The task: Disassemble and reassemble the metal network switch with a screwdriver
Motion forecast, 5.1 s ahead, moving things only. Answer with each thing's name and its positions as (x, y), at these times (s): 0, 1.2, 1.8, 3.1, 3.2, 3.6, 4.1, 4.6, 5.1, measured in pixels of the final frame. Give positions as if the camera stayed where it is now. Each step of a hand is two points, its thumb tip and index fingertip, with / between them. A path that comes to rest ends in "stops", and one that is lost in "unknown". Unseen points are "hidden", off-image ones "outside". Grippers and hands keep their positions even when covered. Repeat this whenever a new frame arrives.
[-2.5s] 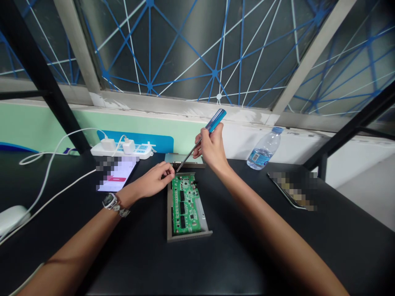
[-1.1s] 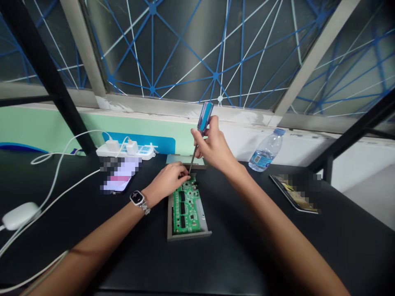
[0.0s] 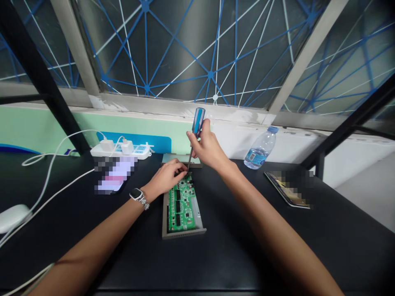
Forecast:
left hand: (186, 172)/(187, 173) (195, 165)/(190, 166) (194, 164)/(191, 165) (194, 164)/(190, 163) (194, 163)/(189, 164) (191, 162)/(192, 164) (194, 164)/(190, 164) stops
right hand: (187, 133)/(194, 129) (185, 139)/(190, 134) (185, 139)/(191, 135) (187, 152)/(192, 153) (186, 152)/(192, 153) (187, 153)/(187, 150) (187, 153)/(190, 153) (185, 155)/(188, 151) (186, 154)/(191, 154)

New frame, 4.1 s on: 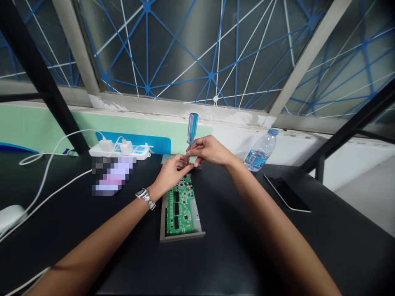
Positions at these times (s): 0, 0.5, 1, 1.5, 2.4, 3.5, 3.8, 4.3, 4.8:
blue-handled screwdriver: (190, 143) (191, 144) (190, 143) (191, 143) (191, 143) (189, 143) (185, 144) (185, 147) (197, 136)
left hand: (193, 166)/(190, 165) (192, 165)/(191, 166) (194, 166)/(190, 165) (192, 166)/(192, 167) (190, 165)/(193, 166) (189, 165)/(192, 166) (188, 166)/(192, 168) (188, 168)/(190, 170) (173, 174)/(168, 172)
right hand: (187, 154)/(189, 154) (185, 156)/(187, 153) (185, 156)/(191, 156) (188, 156)/(189, 155) (189, 147)/(197, 143) (188, 145)/(196, 143) (187, 145)/(196, 143) (188, 146)/(197, 145) (202, 141)/(210, 139)

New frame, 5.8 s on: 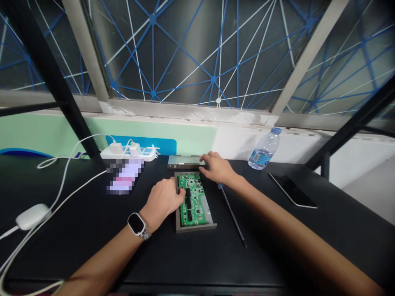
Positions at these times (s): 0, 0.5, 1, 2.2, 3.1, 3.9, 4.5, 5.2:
blue-handled screwdriver: (230, 208) (230, 208) (230, 208) (230, 208) (230, 208) (228, 202) (224, 171) (236, 172)
metal network switch base with green circuit board: (193, 201) (186, 194) (192, 182) (194, 184) (195, 174) (187, 177) stops
gray metal switch cover: (186, 162) (194, 145) (211, 171) (197, 182) (195, 173) hidden hidden hidden
left hand: (179, 188)/(174, 191) (178, 179)/(175, 176) (184, 170)/(180, 166) (187, 174)/(181, 167) (162, 184)/(163, 186) (184, 179)/(186, 183) (187, 175)/(188, 177) (184, 175)/(186, 174)
right hand: (202, 169)/(201, 164) (201, 153)/(202, 148) (221, 165)/(213, 167) (210, 178)/(206, 184) (213, 188)/(202, 170) (211, 186)/(211, 181) (221, 171)/(221, 175) (224, 170)/(224, 172)

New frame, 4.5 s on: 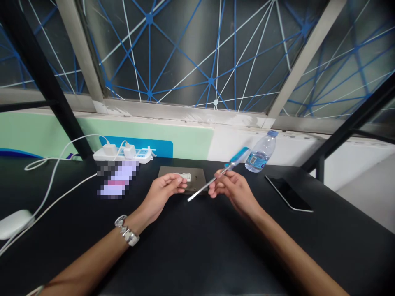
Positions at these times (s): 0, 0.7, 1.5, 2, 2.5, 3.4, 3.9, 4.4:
blue-handled screwdriver: (220, 174) (232, 176) (210, 145) (205, 153) stops
left hand: (182, 178)/(183, 180) (179, 178)/(181, 177) (200, 183)/(201, 184) (197, 185)/(198, 188) (203, 182)/(201, 181) stops
right hand: (217, 174)/(217, 178) (221, 174)/(220, 176) (202, 162)/(205, 170) (199, 168)/(197, 170) (198, 170)/(201, 172) (197, 170)/(197, 165) (196, 173)/(198, 168) (197, 172)/(201, 169)

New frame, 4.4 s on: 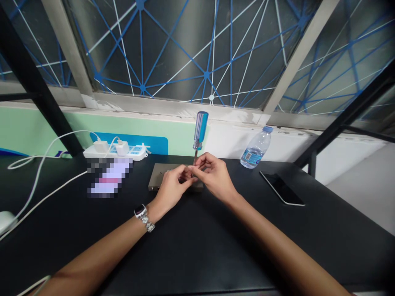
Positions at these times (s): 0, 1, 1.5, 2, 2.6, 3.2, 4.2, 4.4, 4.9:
blue-handled screwdriver: (197, 148) (197, 149) (197, 149) (202, 149) (234, 148) (241, 153) (205, 131) (194, 131) (197, 138)
metal network switch base with green circuit board: (176, 178) (176, 178) (176, 178) (176, 178) (176, 177) (177, 177) (175, 196) stops
left hand: (196, 179)/(193, 177) (197, 180)/(196, 176) (197, 179)/(195, 176) (188, 181)/(197, 178) (179, 190)/(192, 190) (195, 192)/(201, 169) (174, 172)/(182, 170) stops
right hand: (191, 168)/(195, 165) (192, 167)/(196, 167) (191, 168)/(194, 169) (193, 167)/(194, 168) (217, 159)/(215, 162) (226, 158)/(221, 154) (195, 138)/(195, 140) (185, 137)/(187, 140) (190, 146)/(188, 148)

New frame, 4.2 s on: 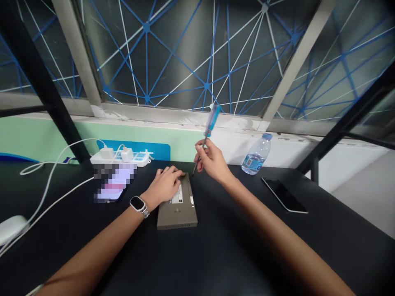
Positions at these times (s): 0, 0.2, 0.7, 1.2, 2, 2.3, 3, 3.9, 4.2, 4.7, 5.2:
blue-handled screwdriver: (206, 140) (195, 140) (199, 146) (194, 149) (195, 148) (197, 148) (194, 147) (198, 147) (194, 147) stops
right hand: (197, 147)/(197, 148) (187, 145)/(189, 147) (191, 154)/(190, 156) (187, 160)/(189, 159) (185, 163)/(191, 163) (190, 161)/(193, 164) (189, 160)/(189, 163) (187, 160)/(191, 160) (188, 161)/(192, 162) (186, 161)/(195, 161) (185, 162)/(189, 159)

